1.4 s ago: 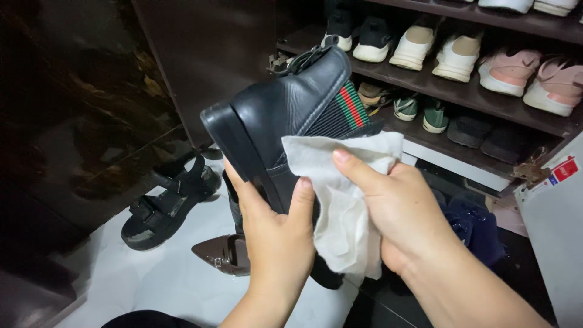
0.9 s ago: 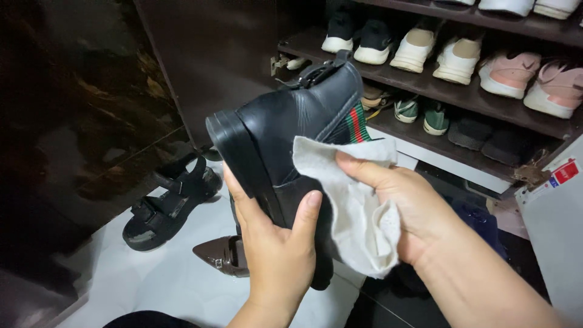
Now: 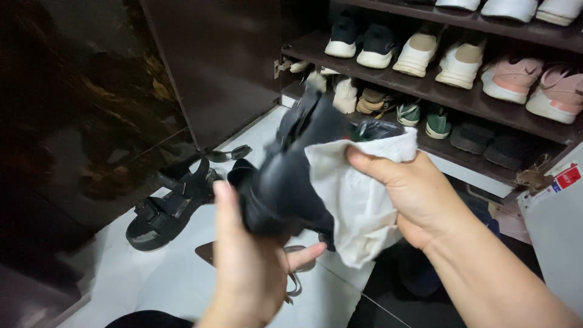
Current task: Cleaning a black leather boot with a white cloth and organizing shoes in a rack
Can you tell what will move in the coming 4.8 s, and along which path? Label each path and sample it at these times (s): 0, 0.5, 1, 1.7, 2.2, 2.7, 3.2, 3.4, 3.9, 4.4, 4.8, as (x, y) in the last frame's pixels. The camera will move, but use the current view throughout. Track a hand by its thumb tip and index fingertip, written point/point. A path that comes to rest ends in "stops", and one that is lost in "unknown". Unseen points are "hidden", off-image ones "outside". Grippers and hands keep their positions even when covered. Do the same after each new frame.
black leather boot with red-green stripe: (296, 173) (324, 219) (335, 163) (287, 166) (286, 180) (273, 186) (287, 181) (333, 239) (346, 260) (335, 276) (315, 280)
white cloth: (357, 196) (385, 192) (365, 181) (346, 202) (367, 227) (383, 213) (318, 147) (347, 114) (361, 196) (383, 142) (382, 142)
left hand: (230, 186)/(290, 185) (286, 210)/(355, 237) (285, 186)/(330, 191) (303, 196)/(230, 192) (241, 172)/(253, 171) (235, 169)/(217, 164) (329, 212)/(275, 164) (354, 244)/(295, 173) (340, 229)/(339, 199) (329, 236)/(334, 219) (326, 262)/(332, 221)
right hand: (357, 153)/(347, 143) (373, 140)/(363, 152) (347, 167)/(318, 173) (318, 163)/(302, 164) (338, 173)/(328, 169) (424, 147)/(397, 157) (292, 170)/(298, 117) (322, 122)/(327, 102) (347, 116)/(314, 144) (293, 172)/(306, 173) (300, 173)/(316, 185)

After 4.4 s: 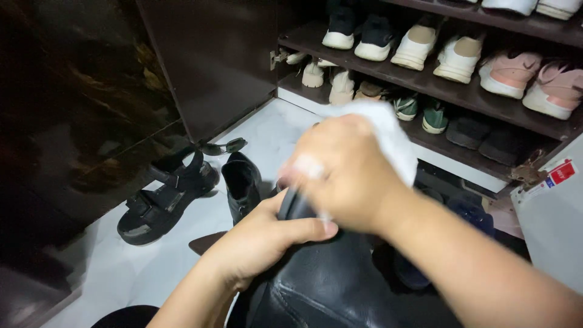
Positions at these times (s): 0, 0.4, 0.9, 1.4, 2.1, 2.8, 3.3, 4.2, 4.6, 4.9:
black leather boot with red-green stripe: (332, 269) (313, 273) (328, 250) (299, 211) (281, 180) (293, 170) (375, 239) (367, 205) (360, 220) (387, 213)
white cloth: (383, 132) (382, 133) (361, 177) (355, 294) (341, 181) (394, 207) (345, 142) (411, 232) (427, 226) (434, 235)
left hand: (327, 228)/(332, 211) (324, 254)/(330, 213) (318, 226)/(328, 217) (244, 162)/(280, 165) (246, 167)/(257, 169) (307, 184)/(272, 176) (395, 263)/(352, 187) (404, 259)/(316, 158) (386, 251)/(311, 152) (394, 273)/(344, 164)
right hand: (291, 163)/(304, 164) (298, 164)/(314, 177) (370, 111)/(331, 133) (366, 186)/(329, 194) (320, 208)/(351, 163) (318, 184)/(316, 149) (387, 91)/(348, 114) (422, 55)/(381, 114) (448, 67)/(401, 121) (441, 93)/(405, 136)

